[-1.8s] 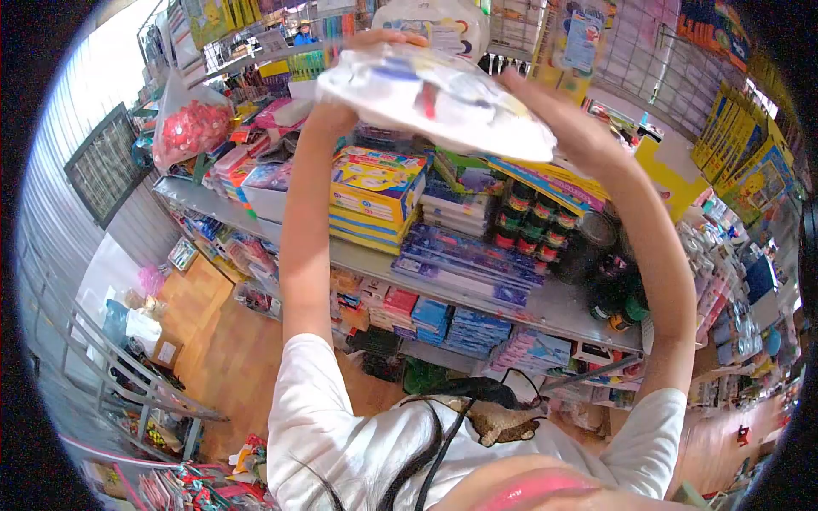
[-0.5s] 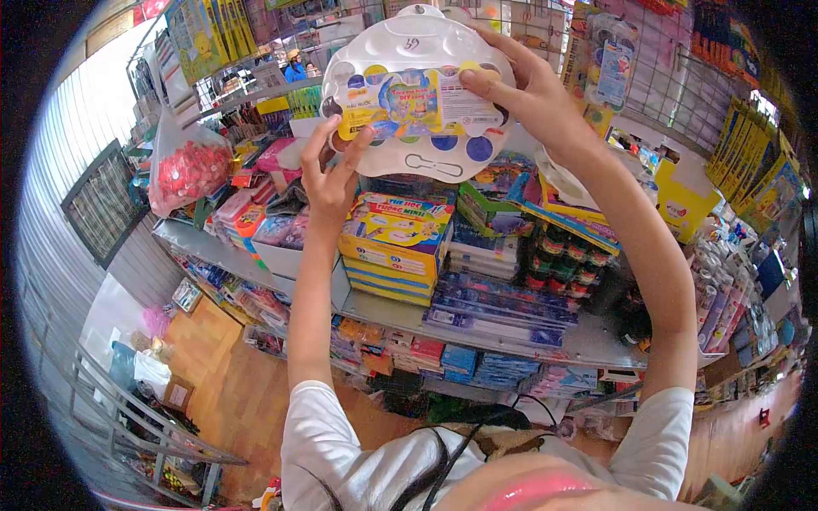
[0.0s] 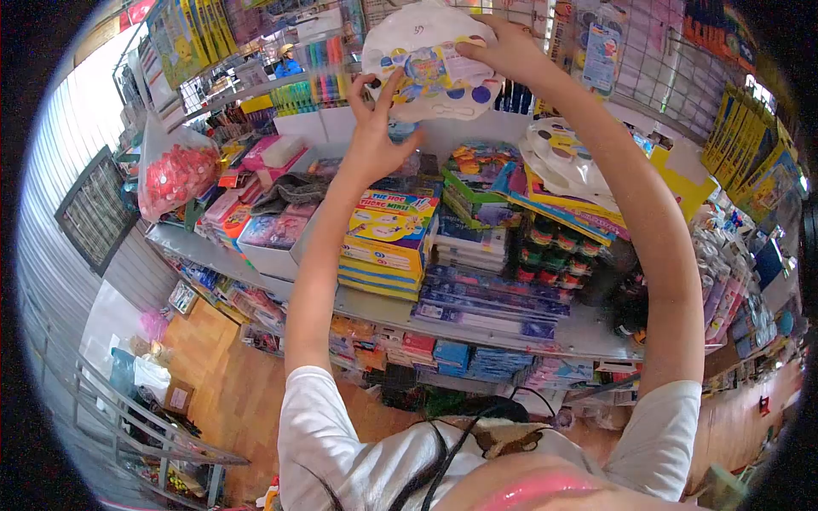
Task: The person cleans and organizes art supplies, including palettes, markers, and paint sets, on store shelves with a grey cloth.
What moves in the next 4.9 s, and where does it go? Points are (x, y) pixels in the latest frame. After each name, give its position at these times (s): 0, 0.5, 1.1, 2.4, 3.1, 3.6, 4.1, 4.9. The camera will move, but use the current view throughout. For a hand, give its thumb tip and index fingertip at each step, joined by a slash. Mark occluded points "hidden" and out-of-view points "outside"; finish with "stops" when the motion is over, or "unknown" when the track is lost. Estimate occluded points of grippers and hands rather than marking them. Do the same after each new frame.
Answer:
white paint palette with yellow label: (569, 156) (569, 156) (583, 159) (509, 128) (420, 83) (437, 73) (445, 78) (445, 78)
left hand: (411, 122)/(399, 72) (421, 104)/(397, 72) (584, 174)/(571, 139) (449, 119)/(431, 103) (342, 83)/(339, 75) (373, 63)/(363, 68) (393, 88)/(367, 86) (565, 177)/(541, 160)
right hand: (454, 52)/(472, 22) (601, 127)/(612, 103) (639, 211)/(639, 158) (601, 194)/(609, 106) (494, 105)/(513, 28) (492, 90)/(500, 39) (634, 152)/(635, 130) (639, 191)/(648, 152)

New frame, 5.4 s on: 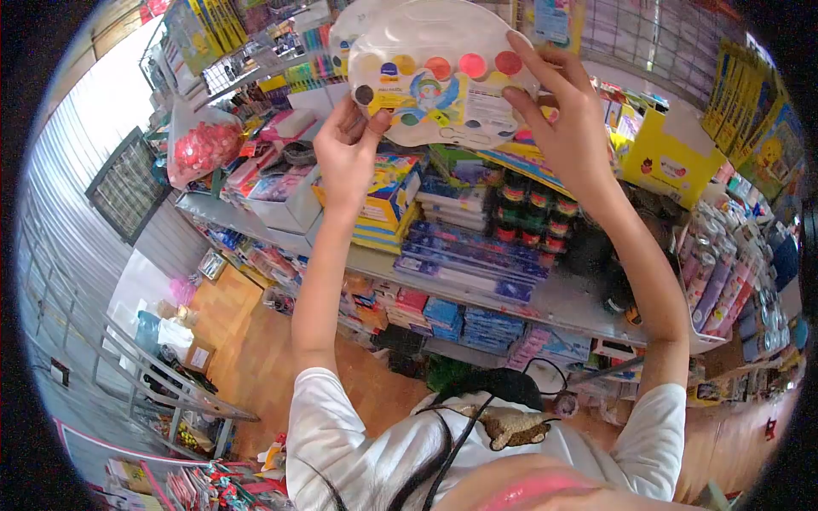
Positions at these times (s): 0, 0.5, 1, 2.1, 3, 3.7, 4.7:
white paint palette with blue bird label: (441, 77) (359, 58) (381, 55) stops
large yellow crayon box: (530, 147) (530, 147) (530, 147) (552, 124) (732, 73) (688, 49) (651, 42)
large yellow crayon box: hidden hidden hidden (562, 146) (562, 146) (562, 146) (552, 133)
left hand: (389, 111)/(366, 89) (323, 101)/(313, 87) (346, 89)/(341, 79) (503, 125)/(498, 145) (674, 95)/(648, 70) (642, 62)/(629, 56) (514, 110)/(499, 99)
right hand: (512, 93)/(510, 40) (413, 48)/(393, 10) (421, 43)/(409, 11) (593, 141)/(611, 161) (749, 139)/(756, 124) (719, 95)/(722, 88) (648, 136)/(651, 132)

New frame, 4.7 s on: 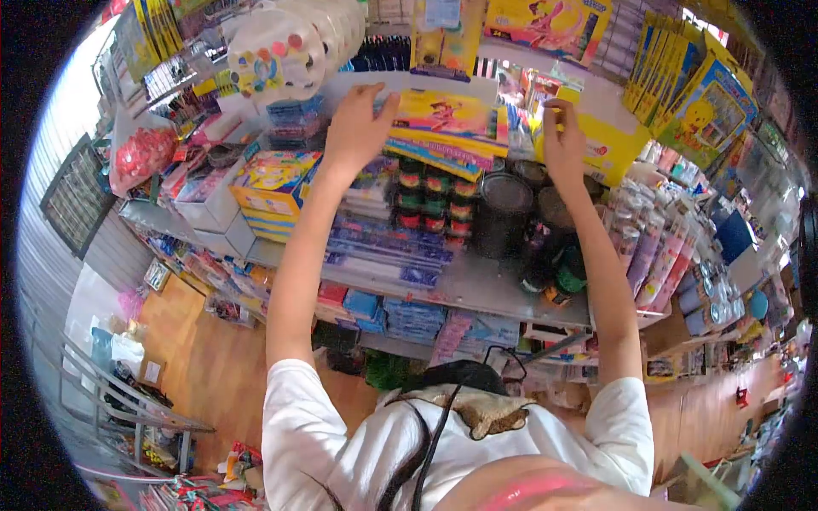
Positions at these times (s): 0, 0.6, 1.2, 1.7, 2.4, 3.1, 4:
large yellow crayon box: (445, 116) (458, 118) (576, 11) (586, 17) outside stops
pink rabbit marker box: (441, 149) (441, 149) (441, 149) (441, 149) (441, 149) (449, 131) (509, 107)
left hand: (394, 96)/(385, 88) (398, 139)/(388, 118) (494, 23)/outside (518, 28)/(509, 6) (477, 88)/(463, 64) (414, 133)/(392, 112) (491, 71)/(473, 13)
right hand: (547, 109)/(553, 107) (509, 153)/(524, 127) (631, 91)/(666, 67) (632, 90)/(661, 70) (598, 68)/(614, 62) (495, 156)/(508, 144) (558, 174)/(553, 153)

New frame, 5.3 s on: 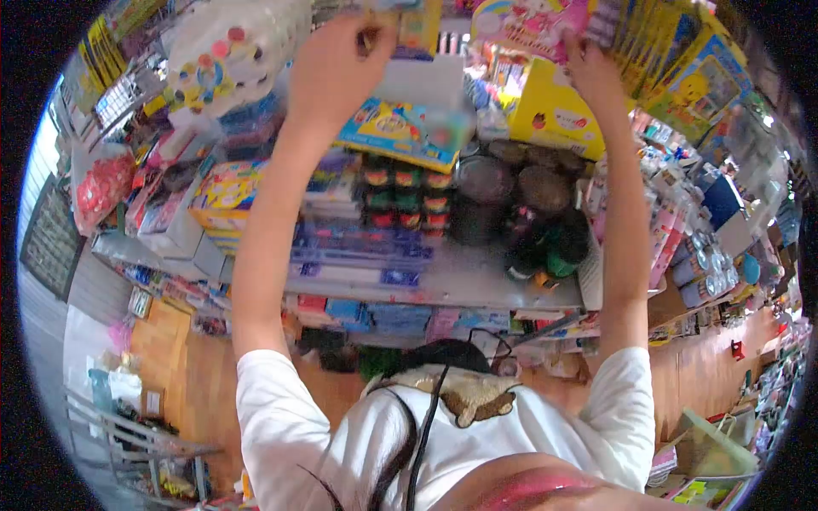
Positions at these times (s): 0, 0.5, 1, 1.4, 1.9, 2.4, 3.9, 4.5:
pink rabbit marker box: (530, 19) outside stops
blue and yellow marker box: (403, 132) (383, 133) (434, 92) (648, 20) outside outside (528, 2) (528, 2)
light blue and red pen box: hidden hidden (386, 130) (386, 130) (386, 130) (386, 130) (371, 140) (675, 20)
left hand: (402, 33)/(374, 32) (359, 137)/(351, 165) (375, 147)/(375, 133) (417, 162)/(405, 127) (413, 168)/(406, 126) (411, 167)/(407, 126) (402, 172)/(384, 140) (404, 175)/(405, 152)
right hand: (558, 45)/(573, 52) (405, 154)/(415, 102) (484, 174)/(498, 98) (619, 112)/(690, 63) (597, 56)/(674, 26) (537, 25)/(598, 1) (427, 177)/(442, 128) (624, 138)/(682, 92)

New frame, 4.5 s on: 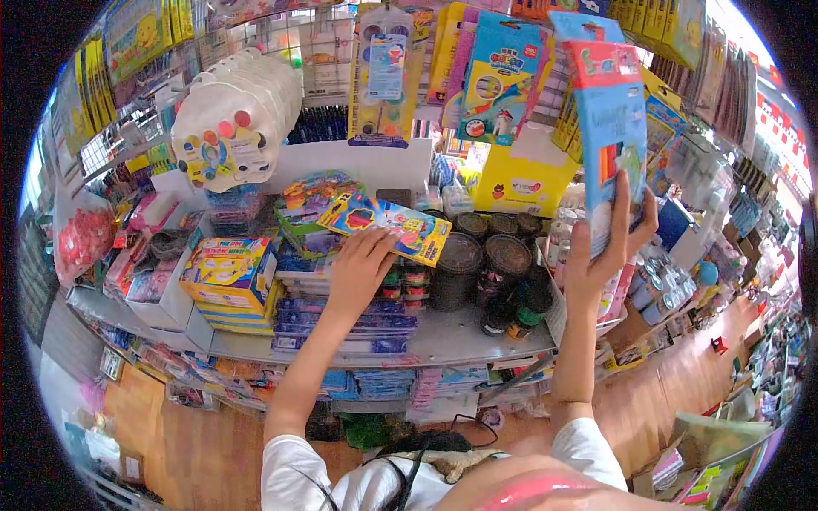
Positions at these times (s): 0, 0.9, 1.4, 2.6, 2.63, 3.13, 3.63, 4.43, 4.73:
light blue and red pen box: (611, 134) (510, 89) (563, 58) hidden hidden hidden hidden hidden hidden
yellow and blue colored pencil box: (385, 226) (387, 225) (481, 172) hidden hidden hidden (494, 122) hidden hidden
left hand: (392, 256)/(393, 237) (390, 257)/(406, 239) (472, 245)/(509, 242) (474, 118)/(509, 110) unknown
right hand: (572, 218)/(615, 174) (479, 150)/(508, 114) (536, 228)/(521, 194) (555, 237)/(575, 217) unknown

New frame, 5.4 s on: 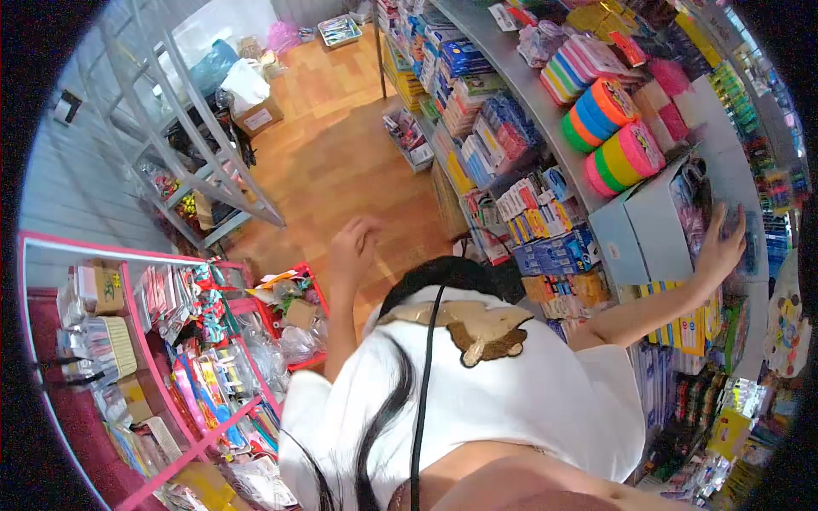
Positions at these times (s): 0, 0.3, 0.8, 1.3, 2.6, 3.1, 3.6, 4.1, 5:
grey cloth: (698, 185) (699, 193) (615, 307) (441, 299) (529, 483) outside (603, 499) (653, 508) outside
left hand: (372, 233)/(380, 228) (457, 158)/(468, 158) (445, 169)/(454, 174) (476, 259)/(469, 296) (538, 485)/(538, 481) outside/(559, 508) (615, 510)/(620, 503) outside unknown
right hand: (715, 203)/(735, 205) (703, 208)/(711, 207) (606, 279)/(607, 268) (474, 313)/(479, 309) outside/(505, 510) outside outside outside unknown

